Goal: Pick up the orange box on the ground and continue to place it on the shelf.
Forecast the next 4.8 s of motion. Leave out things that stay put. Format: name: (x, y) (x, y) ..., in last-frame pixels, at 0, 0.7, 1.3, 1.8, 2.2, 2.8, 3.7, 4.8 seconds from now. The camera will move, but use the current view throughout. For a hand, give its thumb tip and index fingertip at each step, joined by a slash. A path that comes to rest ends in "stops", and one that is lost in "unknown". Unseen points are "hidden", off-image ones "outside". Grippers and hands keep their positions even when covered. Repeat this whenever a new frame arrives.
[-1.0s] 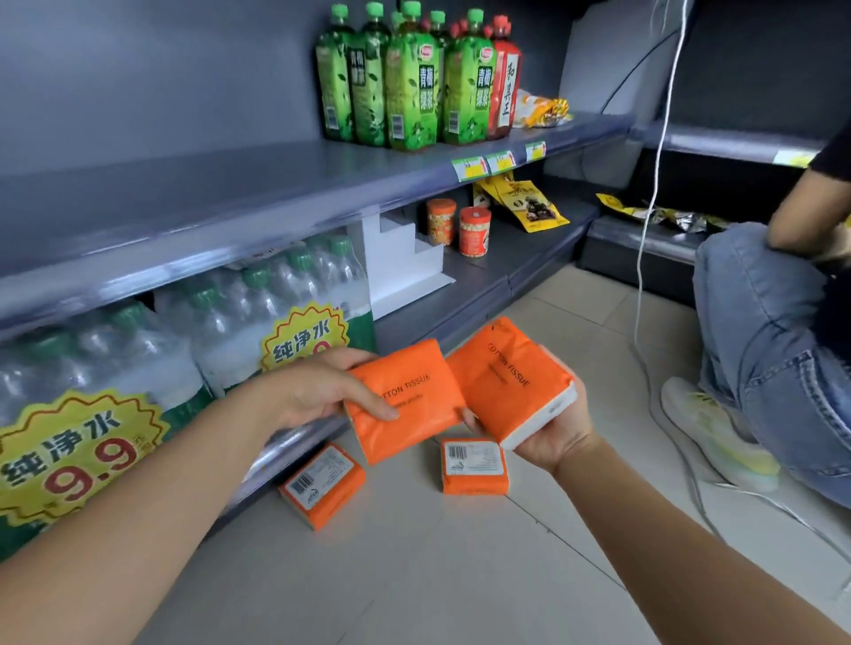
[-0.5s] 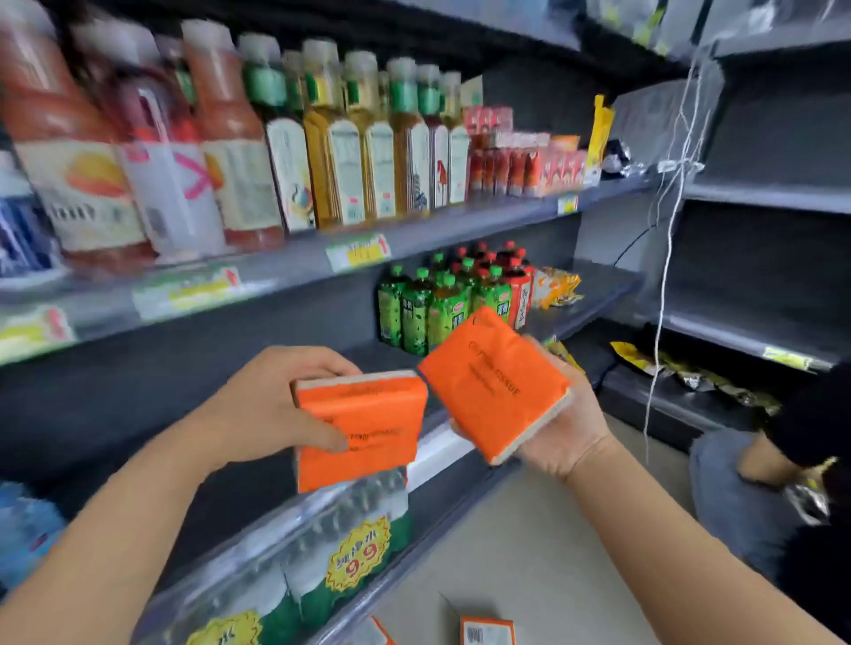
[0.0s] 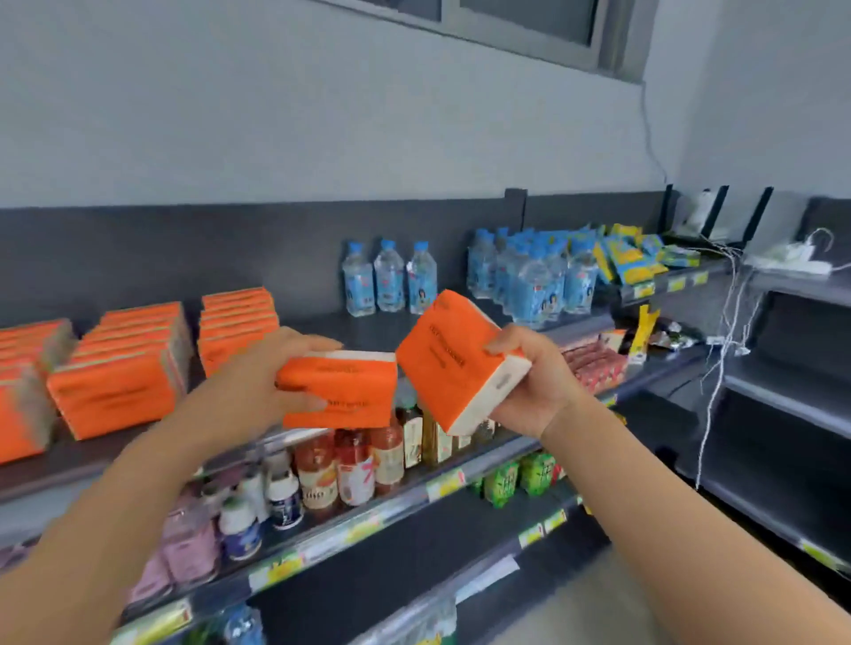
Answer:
orange tissue pack: (340, 390) (287, 346) (316, 293) (313, 300) (300, 284) (304, 283) stops
orange tissue pack: (460, 362) (402, 333) (396, 301) (356, 321) (313, 322) (309, 315) (314, 299) (314, 299)
left hand: (336, 414)/(359, 348) (266, 347)/(277, 301) (303, 289)/(305, 273) (304, 296)/(302, 280) (274, 285)/(291, 282) (298, 269)/(304, 253) (445, 479)/(426, 462) outside
right hand: (479, 351)/(433, 329) (359, 326)/(352, 311) (387, 285)/(382, 269) (351, 309)/(341, 285) (316, 302)/(304, 281) (310, 293)/(304, 264) (513, 536)/(526, 516) outside

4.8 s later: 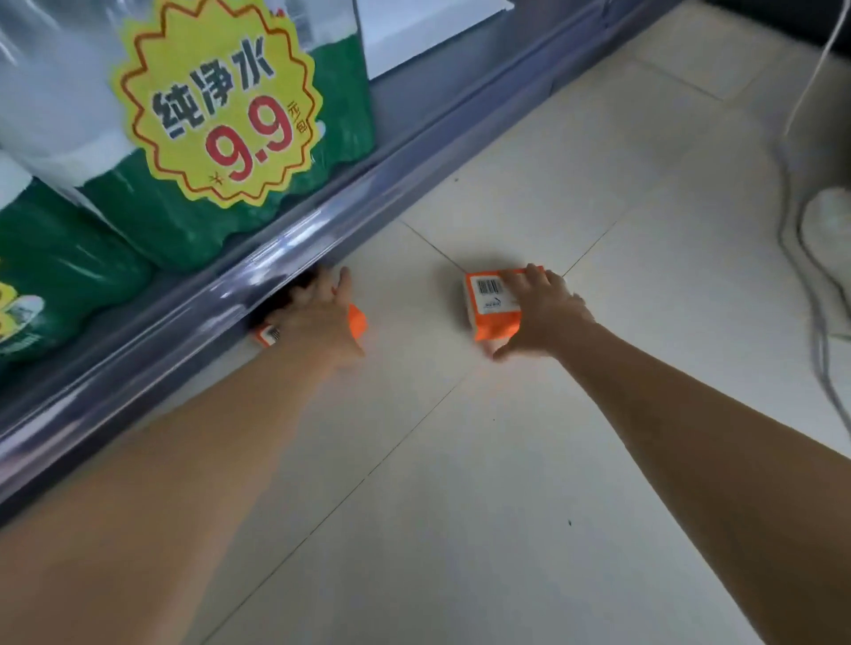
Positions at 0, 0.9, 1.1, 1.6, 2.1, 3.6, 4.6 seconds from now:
orange tissue pack: (314, 327) (366, 351) (372, 364) (592, 43) hidden hidden hidden
orange tissue pack: (500, 305) (553, 340) (613, 363) outside hidden hidden hidden
left hand: (343, 354)/(339, 268) (371, 345)/(386, 272) (379, 321)/(398, 288) (596, 179)/(568, 54) unknown
right hand: (497, 361)/(504, 279) (537, 337)/(550, 315) (573, 346)/(598, 325) outside unknown

